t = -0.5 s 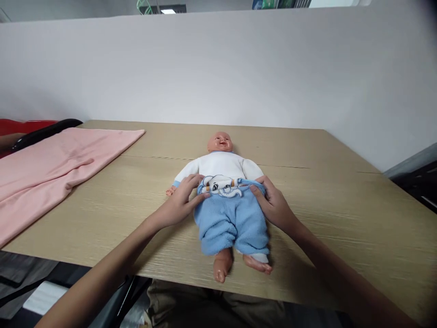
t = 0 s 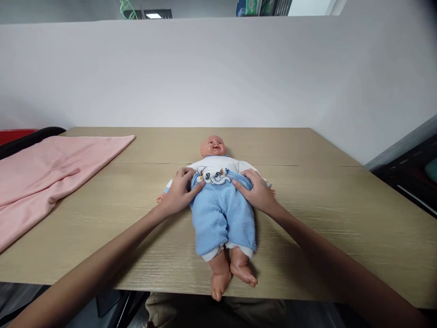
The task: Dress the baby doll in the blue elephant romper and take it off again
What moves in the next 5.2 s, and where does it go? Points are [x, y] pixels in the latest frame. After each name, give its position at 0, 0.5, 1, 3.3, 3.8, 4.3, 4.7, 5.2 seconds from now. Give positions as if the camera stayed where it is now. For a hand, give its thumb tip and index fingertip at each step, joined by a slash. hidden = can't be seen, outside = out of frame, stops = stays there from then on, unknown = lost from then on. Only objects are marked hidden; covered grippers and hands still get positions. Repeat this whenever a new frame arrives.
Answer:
blue elephant romper: [223, 207] [222, 201] [226, 202] [225, 203] [223, 199] [222, 199] [219, 197] [219, 199]
left hand: [205, 182]/[200, 182] [200, 179]/[195, 185] [200, 185]/[206, 184] [198, 179]/[203, 178] [199, 174]/[198, 181] [189, 173]/[192, 176] [190, 171]/[192, 173] [187, 175]/[191, 176]
right hand: [233, 180]/[237, 180] [236, 179]/[239, 184] [246, 180]/[237, 179] [249, 180]/[250, 183] [242, 171]/[243, 175] [247, 172]/[251, 174] [216, 158]/[216, 159] [182, 173]/[169, 173]

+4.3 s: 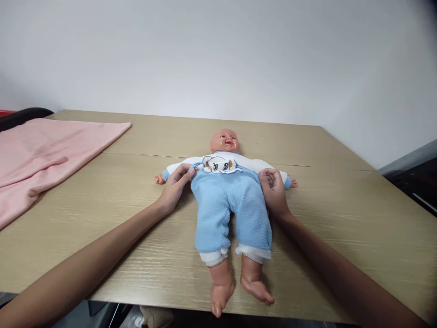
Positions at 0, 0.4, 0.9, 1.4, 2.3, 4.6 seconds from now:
blue elephant romper: [230, 200] [229, 200] [228, 202] [228, 200] [228, 204] [241, 205]
left hand: [195, 169]/[197, 173] [196, 167]/[197, 170] [192, 172]/[195, 173] [195, 176]/[200, 176] [185, 175]/[188, 174] [212, 153]/[214, 158]
right hand: [259, 171]/[262, 173] [227, 155]/[226, 156] [184, 168]/[169, 167] [185, 174]/[174, 171] [207, 162]/[191, 165] [218, 156]/[223, 154]

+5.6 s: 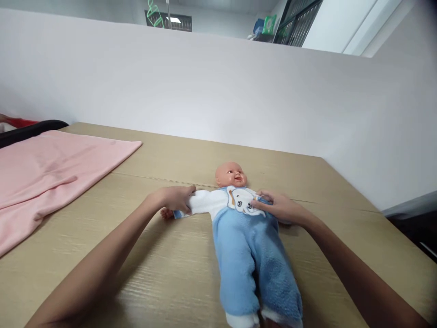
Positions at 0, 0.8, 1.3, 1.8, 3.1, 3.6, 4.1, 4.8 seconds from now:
blue elephant romper: [252, 246] [244, 246] [245, 245] [247, 247] [240, 246] stops
left hand: [190, 214]/[194, 198] [266, 208]/[262, 200] [277, 214]/[272, 208] [285, 219]/[275, 213] [259, 193]/[255, 191] [252, 192]/[256, 188] [248, 193]/[253, 192] [259, 200]/[258, 194]
right hand: [250, 202]/[254, 203] [295, 227]/[295, 213] [298, 207]/[295, 192] [270, 214]/[272, 212] [257, 194]/[256, 196] unknown

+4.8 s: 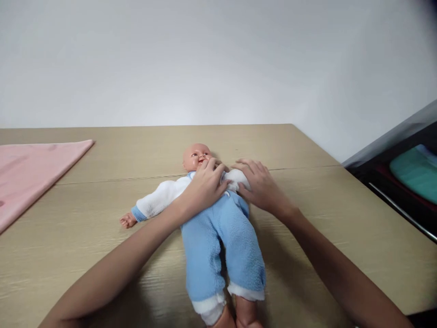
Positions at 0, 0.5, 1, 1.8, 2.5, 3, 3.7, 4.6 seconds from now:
left hand: [228, 179]/[227, 173] [185, 203]/[183, 204] [183, 206]/[181, 213] [177, 202]/[180, 211] [178, 201]/[179, 205] [175, 202]/[175, 201] unknown
right hand: [241, 184]/[234, 172] [235, 189]/[236, 194] [230, 195]/[237, 203] [240, 184]/[240, 189] [231, 188]/[232, 191] [231, 191]/[234, 192] [233, 192]/[235, 190] [253, 196]/[254, 180]

